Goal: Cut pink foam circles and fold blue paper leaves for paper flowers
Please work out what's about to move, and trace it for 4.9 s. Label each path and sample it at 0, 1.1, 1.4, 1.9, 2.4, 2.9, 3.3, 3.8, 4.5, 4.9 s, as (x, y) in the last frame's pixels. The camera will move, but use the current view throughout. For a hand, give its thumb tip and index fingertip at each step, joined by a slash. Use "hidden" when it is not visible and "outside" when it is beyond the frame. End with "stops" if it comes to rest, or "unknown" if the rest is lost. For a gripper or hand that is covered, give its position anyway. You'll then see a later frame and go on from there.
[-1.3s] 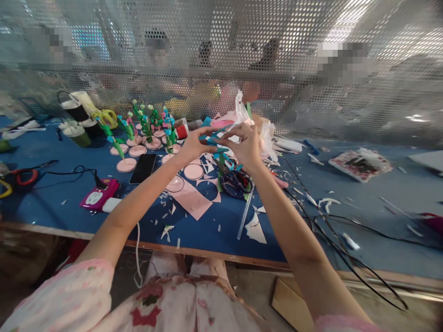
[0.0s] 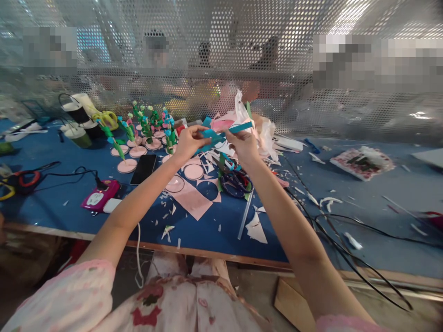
blue paper strip: (217, 136) (194, 178) (205, 179) (209, 162) (206, 166) (204, 170) (205, 171) (206, 173) (200, 174) (199, 175)
left hand: (212, 140)/(209, 132) (206, 193)/(208, 190) unknown
right hand: (221, 130)/(226, 135) (201, 168)/(208, 174) (208, 164)/(207, 168) (212, 158)/(212, 158) (207, 166)/(205, 165) (206, 166)/(206, 178) (207, 166)/(213, 179) (202, 169)/(208, 178) (202, 171)/(205, 179) (202, 171)/(204, 176)

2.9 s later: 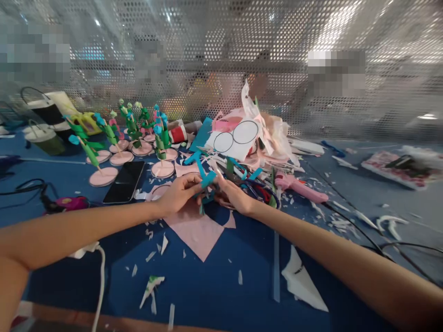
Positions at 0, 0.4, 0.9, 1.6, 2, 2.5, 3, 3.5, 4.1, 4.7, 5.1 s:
blue paper strip: (207, 180) (208, 181) (210, 184) (201, 186) (200, 187) (202, 186) (202, 181) (202, 175) (200, 180) (207, 178) (205, 178)
left hand: (211, 186)/(204, 191) (212, 189)/(203, 186) (211, 196)/(209, 173) (199, 179)/(193, 167) (192, 160)/(195, 176) (207, 186)/(197, 185) (201, 180)/(201, 181) (196, 173)/(204, 177) (175, 146)/(205, 172) (189, 179)/(201, 178) (200, 187)/(197, 178)
right hand: (211, 173)/(210, 191) (211, 173)/(220, 193) (204, 179)/(212, 191) (204, 181)/(209, 192) (204, 181)/(207, 188) (206, 183)/(209, 186) (211, 177)/(212, 180) (212, 177)/(213, 176) (212, 184)/(206, 188) (226, 182)/(210, 191) (217, 183)/(207, 188)

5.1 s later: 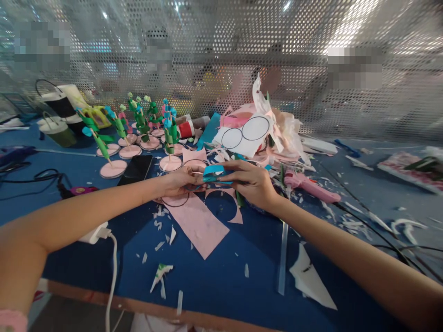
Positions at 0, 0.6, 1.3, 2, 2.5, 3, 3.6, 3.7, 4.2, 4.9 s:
blue paper strip: (215, 172) (215, 174) (217, 180) (212, 179) (217, 185) (216, 176) (211, 167) (211, 166) (219, 172) (224, 176)
left hand: (209, 182)/(206, 173) (211, 187)/(206, 176) (219, 190)/(213, 177) (212, 185)/(209, 179) (213, 190)/(215, 181) (216, 189)/(215, 169) (209, 163)/(201, 173) (208, 164)/(205, 170) (213, 178)/(203, 189) (208, 183)/(207, 188)
right hand: (227, 178)/(217, 183) (220, 176)/(233, 160) (225, 180)/(218, 174) (218, 171)/(224, 173) (218, 180)/(233, 184) (225, 169)/(236, 179) (235, 174)/(222, 172) (239, 170)/(224, 168) (228, 161)/(231, 163) (226, 162)/(240, 171)

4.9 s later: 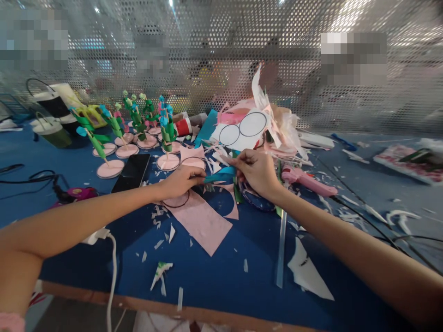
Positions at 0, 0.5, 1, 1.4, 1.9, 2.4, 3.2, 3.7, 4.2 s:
blue paper strip: (221, 173) (217, 175) (215, 178) (211, 184) (211, 186) (207, 181) (211, 175) (211, 174) (208, 178)
left hand: (205, 180)/(204, 186) (212, 182)/(208, 184) (213, 181)/(205, 188) (215, 188)/(212, 184) (213, 195)/(216, 186) (208, 191)/(211, 180) (215, 179)/(213, 171) (210, 183)/(214, 155) (210, 180)/(198, 184)
right hand: (223, 159)/(237, 167) (218, 162)/(229, 170) (217, 170)/(228, 178) (210, 175)/(224, 185) (209, 177)/(224, 187) (211, 181)/(221, 190) (217, 174)/(224, 184) (217, 167)/(225, 176) (212, 172)/(219, 181)

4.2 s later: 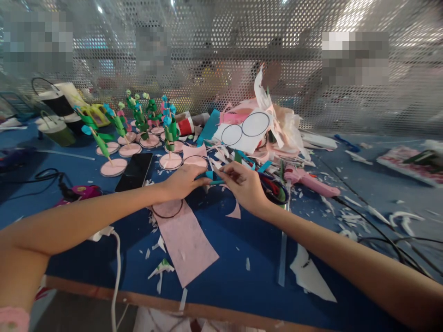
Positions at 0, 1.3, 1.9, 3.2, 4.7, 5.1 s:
blue paper strip: (212, 177) (215, 180) (217, 179) (219, 166) (213, 175) (212, 179)
left hand: (213, 180)/(201, 183) (221, 188)/(216, 186) (223, 181)/(214, 190) (205, 158)/(206, 161) (208, 170)/(196, 182) (210, 173)/(199, 184)
right hand: (216, 171)/(223, 180) (219, 166)/(233, 181) (223, 164)/(232, 181) (217, 173)/(220, 172) (212, 177)/(222, 188) (207, 174)/(219, 185)

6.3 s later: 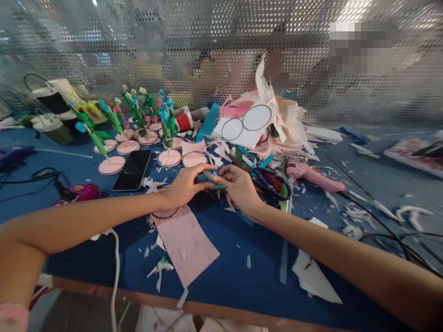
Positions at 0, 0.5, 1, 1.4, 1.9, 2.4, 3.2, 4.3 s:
blue paper strip: (214, 179) (212, 171) (211, 172) (213, 176) (215, 183) (213, 176) (211, 171) (209, 169)
left hand: (216, 184)/(218, 171) (214, 170)/(211, 169) (207, 163)/(205, 162) (206, 169)/(204, 165) (216, 177)/(209, 177) (210, 168)/(202, 172) (213, 169)/(211, 165) (212, 166)/(205, 173)
right hand: (208, 174)/(220, 176) (210, 177)/(223, 171) (209, 179)/(220, 175) (206, 185)/(215, 187) (203, 187)/(216, 182) (205, 179)/(216, 183) (210, 174)/(218, 180) (213, 173)/(214, 177)

